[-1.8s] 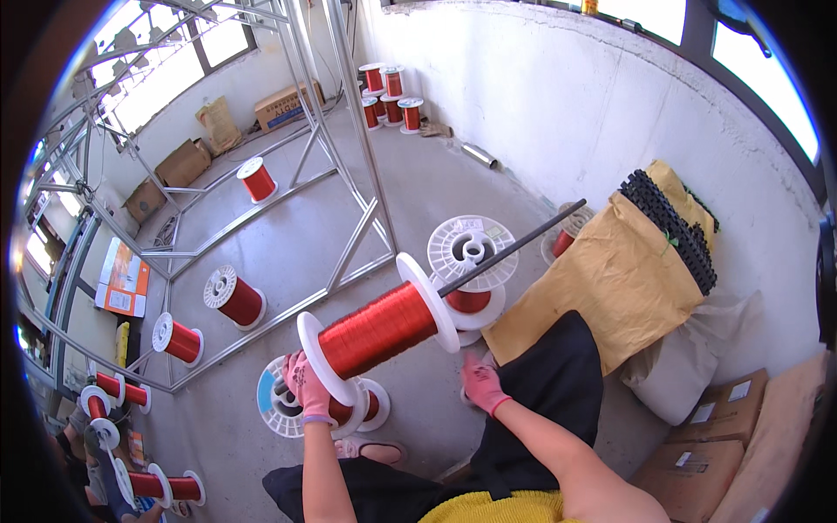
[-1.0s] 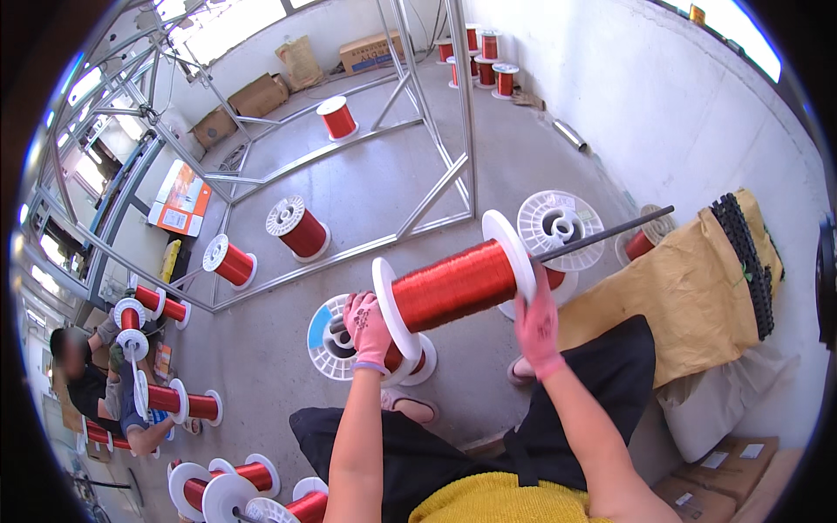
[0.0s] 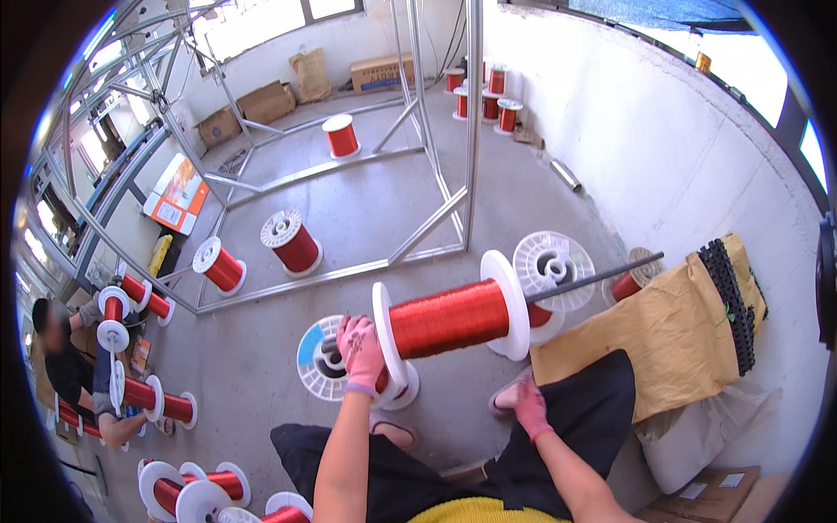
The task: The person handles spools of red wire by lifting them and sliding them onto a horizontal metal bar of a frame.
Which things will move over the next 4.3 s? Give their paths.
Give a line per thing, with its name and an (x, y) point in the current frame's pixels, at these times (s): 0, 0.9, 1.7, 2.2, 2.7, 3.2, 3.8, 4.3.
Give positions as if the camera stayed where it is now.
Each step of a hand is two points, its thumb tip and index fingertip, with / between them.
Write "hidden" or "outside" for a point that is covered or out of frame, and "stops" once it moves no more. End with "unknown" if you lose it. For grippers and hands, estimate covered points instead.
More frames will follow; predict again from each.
right hand: (512, 369)/(518, 352) (520, 359)/(526, 342) (509, 352)/(520, 330) (514, 368)/(521, 350) (522, 356)/(527, 337) (521, 335)/(533, 315) (517, 293)/(524, 271) (505, 315)/(521, 289)

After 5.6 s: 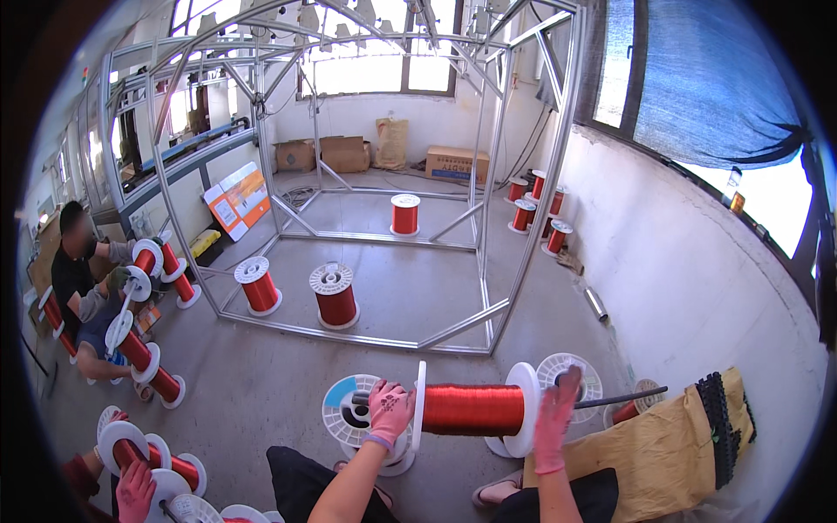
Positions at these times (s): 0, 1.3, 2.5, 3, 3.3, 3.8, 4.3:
right hand: (550, 400)/(568, 380) (547, 437)/(557, 422) (529, 388)/(534, 389) (543, 388)/(555, 373) (543, 437)/(553, 423) (551, 438)/(559, 425) (545, 429)/(559, 412)

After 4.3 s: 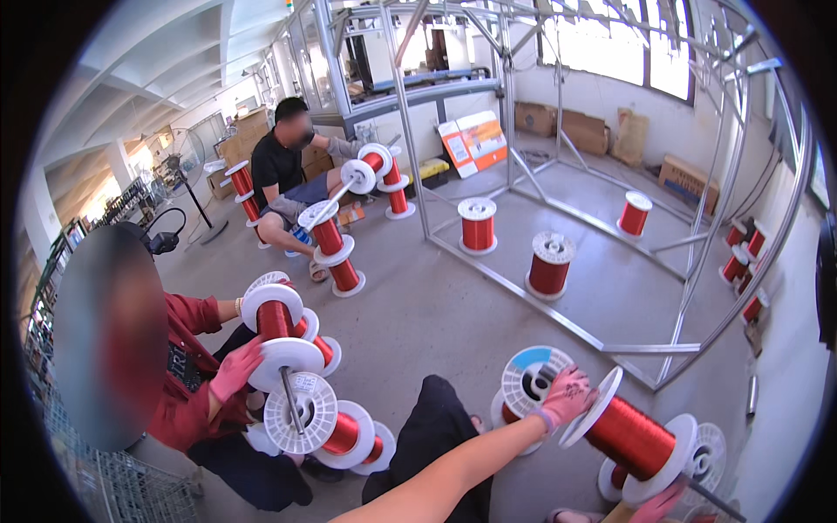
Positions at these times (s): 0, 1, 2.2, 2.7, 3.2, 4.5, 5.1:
white spool of red wire: (630, 438) (635, 438) (634, 439) (631, 437) (627, 436) (623, 433) (621, 411)
left hand: (599, 392)/(588, 393) (600, 391)/(587, 393) (597, 391)/(585, 391) (593, 395)/(581, 395) (584, 392)/(577, 390) (575, 388)/(575, 385) (580, 387)/(578, 380)
right hand: (662, 486)/(682, 477) (688, 467)/(708, 456) (634, 507)/(652, 503) (662, 494)/(680, 486) (680, 476)/(700, 470) (659, 505)/(673, 492) unknown

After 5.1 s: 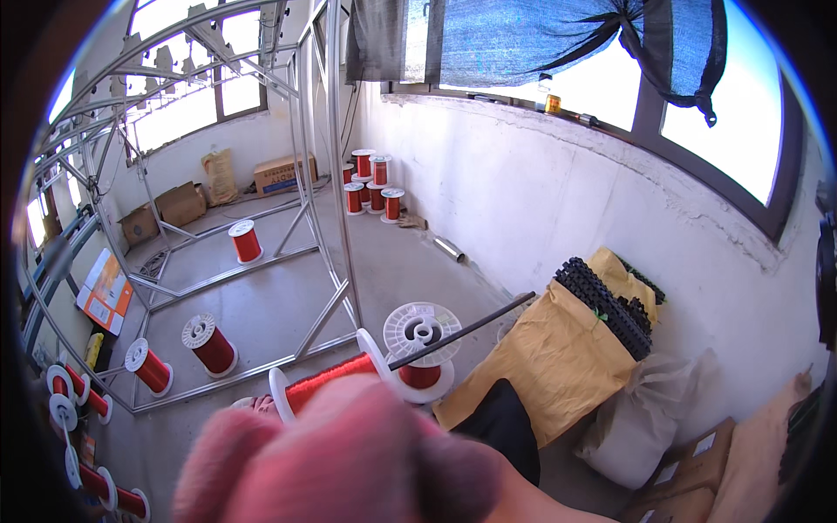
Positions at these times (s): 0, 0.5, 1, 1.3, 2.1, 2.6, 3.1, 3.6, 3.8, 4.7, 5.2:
white spool of red wire: (327, 379) (330, 384) (333, 388) (336, 384) (344, 389) (355, 384) (351, 387) (348, 390) (328, 394) (334, 392) (336, 389)

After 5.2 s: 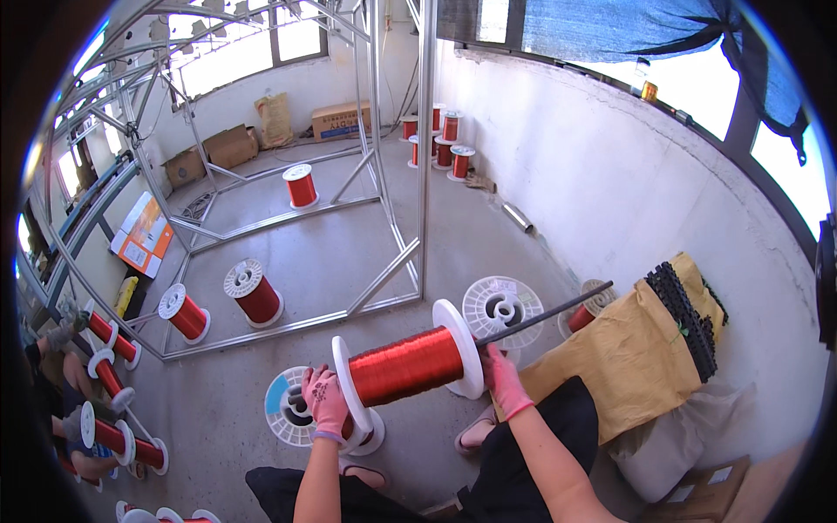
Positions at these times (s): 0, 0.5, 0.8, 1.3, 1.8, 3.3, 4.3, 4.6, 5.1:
white spool of red wire: (407, 366) (411, 365) (426, 360) (421, 359) (423, 359) (411, 367) (411, 366) (401, 367) (408, 364)
left hand: (341, 381)/(339, 377) (342, 383)/(340, 378) (349, 373)/(348, 373) (359, 363)/(355, 368) (360, 362)/(354, 365) (348, 377)/(345, 381) (346, 380)/(343, 374) stops
right hand: (483, 343)/(470, 344) (465, 340)/(458, 339) (476, 350)/(470, 338) (507, 350)/(497, 338) (498, 340)/(489, 329) (470, 342)/(480, 322) (483, 400)/(491, 381) (466, 380)/(473, 362) (464, 365)/(474, 346)

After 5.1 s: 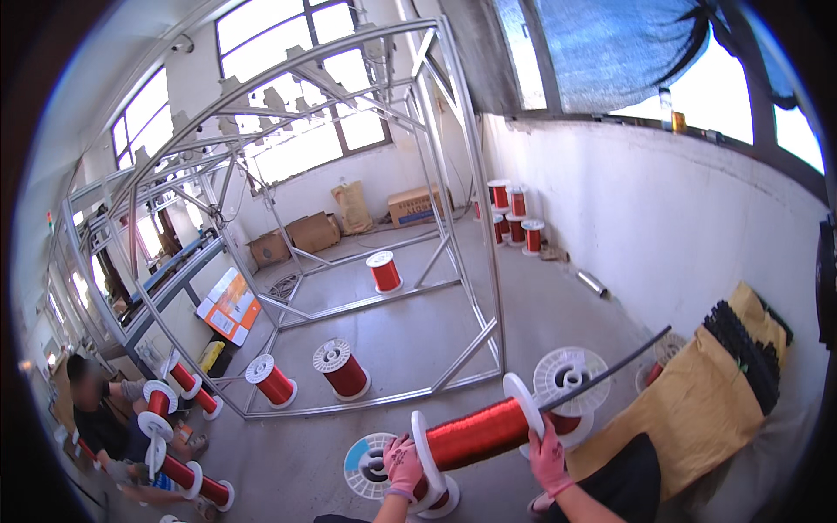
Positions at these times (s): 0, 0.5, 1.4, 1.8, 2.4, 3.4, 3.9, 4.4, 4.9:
white spool of red wire: (477, 434) (475, 436) (474, 439) (476, 437) (477, 436) (497, 426) (495, 427) (495, 428) (488, 432)
left hand: (419, 452)/(417, 448) (421, 450)/(419, 448) (419, 451)/(417, 451) (419, 449)/(417, 450) (423, 446)/(421, 448) (432, 432)/(428, 439) stops
right hand: (527, 432)/(536, 415) (536, 457)/(542, 446) (529, 417)/(537, 400) (533, 409)/(542, 392) (539, 448)/(543, 431) (553, 436)/(563, 419) (548, 430)/(556, 417) (545, 450)/(555, 436) (537, 448)/(546, 439)

